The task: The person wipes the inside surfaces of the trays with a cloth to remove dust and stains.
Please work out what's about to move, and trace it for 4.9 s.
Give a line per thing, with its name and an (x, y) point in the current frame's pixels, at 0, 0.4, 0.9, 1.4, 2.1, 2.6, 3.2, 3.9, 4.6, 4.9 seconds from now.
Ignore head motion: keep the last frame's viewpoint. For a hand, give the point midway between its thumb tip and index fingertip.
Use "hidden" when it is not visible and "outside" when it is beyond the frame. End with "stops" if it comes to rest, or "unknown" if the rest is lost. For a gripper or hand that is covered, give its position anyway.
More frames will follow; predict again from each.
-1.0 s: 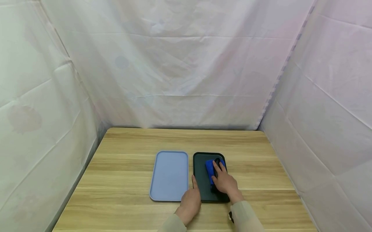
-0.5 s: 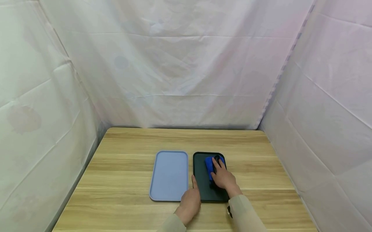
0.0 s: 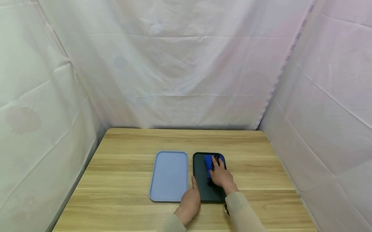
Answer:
blue and black cloth: (215, 168) (214, 167) (212, 167) (208, 166) (204, 166) (204, 167) (204, 169) (204, 173) (205, 177) (206, 179)
right hand: (212, 164) (210, 163) (207, 163) (203, 163) (199, 163) (199, 164) (198, 167) (199, 171) (199, 176) (200, 177)

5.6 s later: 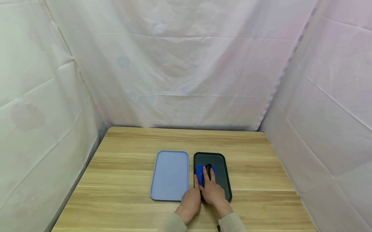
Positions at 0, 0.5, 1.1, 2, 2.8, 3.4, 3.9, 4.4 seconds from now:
blue and black cloth: (206, 179) (208, 179) (213, 181) (218, 181) (218, 180) (218, 176) (218, 173) (217, 170)
right hand: (201, 177) (204, 178) (209, 180) (214, 180) (215, 177) (214, 173) (214, 169) (213, 166)

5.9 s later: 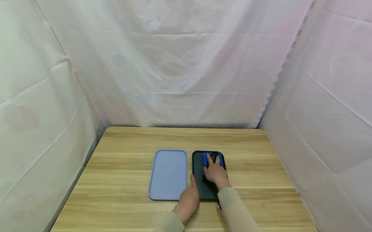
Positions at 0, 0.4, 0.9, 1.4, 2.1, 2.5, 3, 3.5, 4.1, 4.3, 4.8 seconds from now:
blue and black cloth: (213, 166) (211, 165) (207, 165) (204, 165) (204, 167) (204, 168) (204, 170) (204, 172) (205, 175) stops
right hand: (206, 161) (204, 161) (199, 161) (197, 161) (196, 163) (197, 165) (197, 167) (197, 169) (198, 172) stops

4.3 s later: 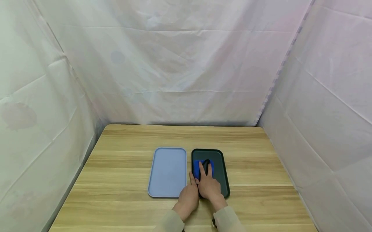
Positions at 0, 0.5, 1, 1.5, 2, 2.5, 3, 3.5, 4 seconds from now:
blue and black cloth: (205, 174) (205, 176) (205, 176) (206, 177) (208, 177) (212, 178) (214, 178) stops
right hand: (198, 172) (198, 173) (198, 173) (199, 174) (202, 175) (206, 176) (209, 176) (210, 176) (210, 174)

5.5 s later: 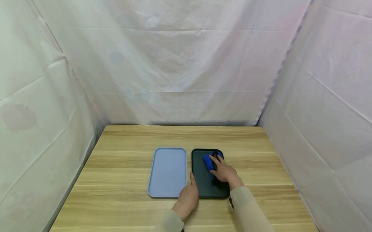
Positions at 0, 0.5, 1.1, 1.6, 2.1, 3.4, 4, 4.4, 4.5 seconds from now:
blue and black cloth: (214, 168) (214, 165) (213, 163) (209, 163) (205, 163) (203, 165) (203, 168) stops
right hand: (211, 164) (209, 161) (206, 158) (202, 158) (198, 159) (196, 162) (196, 164) stops

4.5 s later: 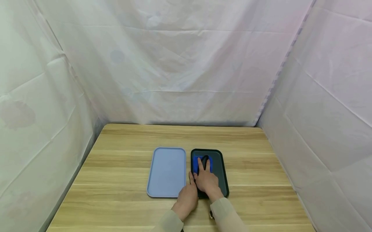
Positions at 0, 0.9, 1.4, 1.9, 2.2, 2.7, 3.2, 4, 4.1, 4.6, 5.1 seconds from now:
blue and black cloth: (203, 170) (204, 176) (205, 176) (207, 178) (208, 178) (212, 179) (214, 179) (215, 174) (215, 173) (215, 169) (214, 167)
right hand: (196, 167) (197, 172) (198, 174) (201, 175) (203, 176) (207, 177) (210, 177) (210, 171) (210, 170) (210, 166) (210, 164)

